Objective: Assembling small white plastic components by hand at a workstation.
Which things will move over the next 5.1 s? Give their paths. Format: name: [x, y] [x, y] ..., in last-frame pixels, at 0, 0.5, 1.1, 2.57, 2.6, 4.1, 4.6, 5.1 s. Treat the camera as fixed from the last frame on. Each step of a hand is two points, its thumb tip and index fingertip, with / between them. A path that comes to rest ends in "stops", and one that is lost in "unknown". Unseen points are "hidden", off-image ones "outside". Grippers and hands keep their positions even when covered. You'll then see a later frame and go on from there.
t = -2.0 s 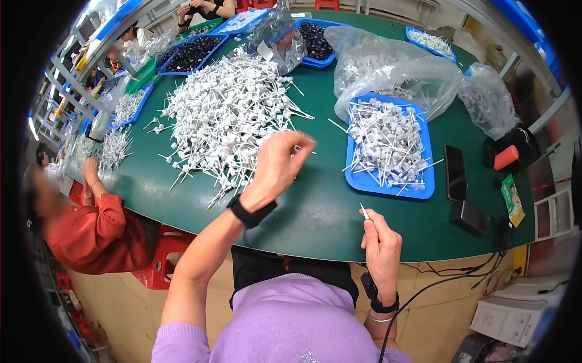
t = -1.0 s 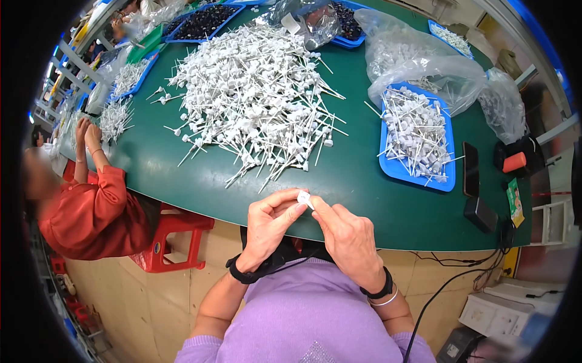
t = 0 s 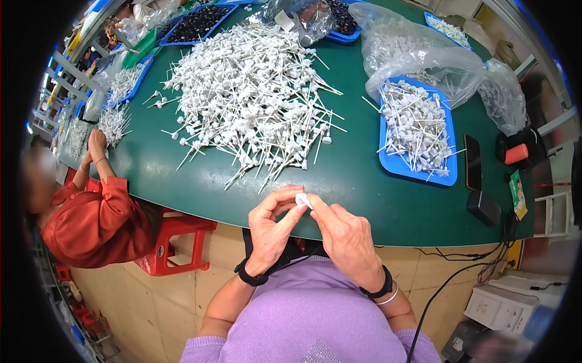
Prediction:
white-tipped tweezers: [309, 204] [308, 204] [305, 206] [313, 200] [313, 200] [317, 201] [336, 204] [395, 200]
white plastic pump with stem: [326, 140] [326, 140] [326, 140] [326, 140] [326, 140] [326, 140] [326, 140] [329, 156]
left hand: [302, 208]/[299, 192] [297, 209]/[296, 192] [294, 205]/[295, 192] [301, 199]/[299, 187] [301, 199]/[299, 187] [301, 197]/[300, 184] [311, 193]/[315, 187] [342, 125]/[345, 116]
right hand: [315, 216]/[311, 195] [316, 214]/[313, 201] [310, 212]/[307, 215] [319, 210]/[317, 197] [319, 210]/[317, 196] [327, 214]/[330, 210] [346, 214]/[345, 205] [396, 209]/[395, 198]

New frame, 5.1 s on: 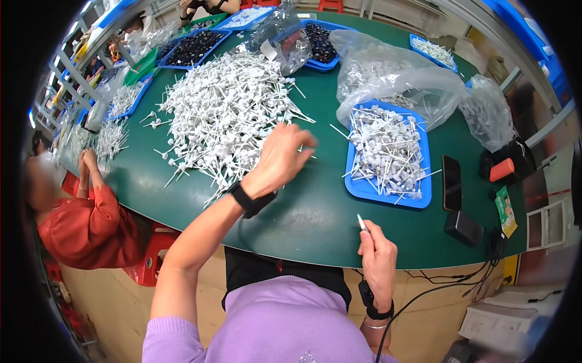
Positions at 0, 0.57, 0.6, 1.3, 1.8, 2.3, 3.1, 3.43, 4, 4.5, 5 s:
white-tipped tweezers: [362, 223] [332, 218] [324, 218] [278, 226] [277, 224] [277, 224] [278, 224] [278, 225] [277, 226] [275, 222] [276, 220]
white plastic pump with stem: [296, 181] [297, 199] [294, 208] [268, 217] [269, 218] [268, 218] [269, 218] [270, 218] [268, 220] [264, 214] [265, 214]
left hand: [309, 152]/[313, 144] [289, 200]/[284, 197] [288, 208]/[283, 205] [266, 220]/[274, 212] stops
right hand: [362, 232]/[362, 221] [336, 229]/[337, 217] [328, 229]/[328, 216] [283, 235]/[282, 219] [282, 234]/[280, 219] [285, 235]/[279, 217] [288, 237]/[281, 214] [289, 237]/[281, 216] [282, 233]/[280, 222] stops

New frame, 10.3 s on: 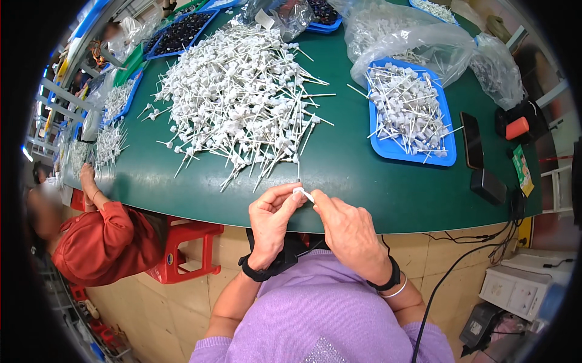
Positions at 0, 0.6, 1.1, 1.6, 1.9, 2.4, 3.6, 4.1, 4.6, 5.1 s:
white-tipped tweezers: [309, 197] [309, 197] [308, 195] [307, 197] [309, 197] [351, 193] [322, 208] [308, 194] [306, 202] [305, 200]
white plastic pump with stem: [298, 191] [298, 190] [298, 190] [296, 191] [297, 192] [317, 186] hidden hidden hidden hidden
white plastic pump with stem: hidden hidden hidden hidden hidden hidden [242, 164] [298, 187] [298, 195] [298, 195]
left hand: [297, 195]/[297, 184] [298, 193]/[300, 184] [297, 193]/[298, 184] [296, 194]/[297, 185] [297, 195]/[298, 184] [320, 186]/[320, 179] [238, 171]/[233, 167] [289, 200]/[292, 187] [293, 202]/[299, 191] [299, 205]/[298, 190]
right hand: [323, 213]/[316, 196] [323, 212]/[317, 196] [325, 214]/[314, 193] [325, 214]/[314, 194] [326, 212]/[318, 193] [359, 203]/[356, 189] [330, 214]/[325, 200] [318, 207]/[308, 185] [320, 215]/[308, 193] [324, 220]/[309, 191]

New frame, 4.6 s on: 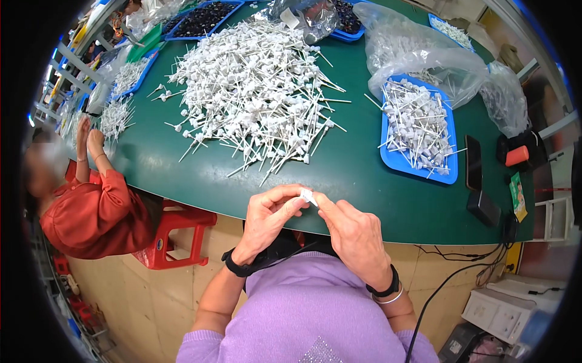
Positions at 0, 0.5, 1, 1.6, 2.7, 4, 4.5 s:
left hand: [300, 200]/[307, 190] [305, 204]/[307, 189] [302, 204]/[304, 189] [300, 204]/[301, 188] [299, 190]/[300, 179] [303, 189]/[301, 177] [302, 193]/[304, 182]
right hand: [326, 215]/[318, 192] [328, 221]/[318, 191] [324, 215]/[316, 193] [317, 210]/[311, 197] [317, 207]/[316, 188] [322, 205]/[318, 184] [323, 199]/[306, 206]

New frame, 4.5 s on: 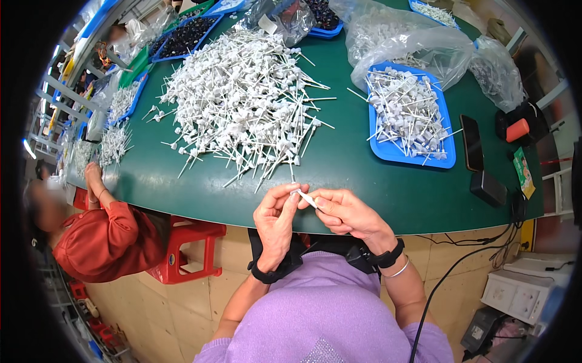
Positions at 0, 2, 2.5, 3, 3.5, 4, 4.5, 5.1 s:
white-tipped tweezers: [309, 200] [347, 190] [315, 193] [306, 196] [303, 198] [305, 200] [301, 203] [300, 194]
white plastic pump with stem: [316, 123] [319, 124] [298, 183] [294, 191] [293, 192] [294, 196] [290, 198] [290, 189]
left hand: [295, 195]/[295, 184] [315, 133]/[307, 131] [297, 192]/[297, 181] [299, 202]/[298, 188] [299, 203]/[296, 188] [297, 206]/[295, 187] [293, 204]/[293, 190] [290, 195]/[289, 182]
right hand: [316, 199]/[300, 208] [353, 198]/[344, 189] [322, 206]/[317, 183] [318, 209]/[307, 187] [325, 214]/[306, 187] [314, 208]/[307, 194] [309, 207]/[300, 206] [308, 206]/[307, 190]

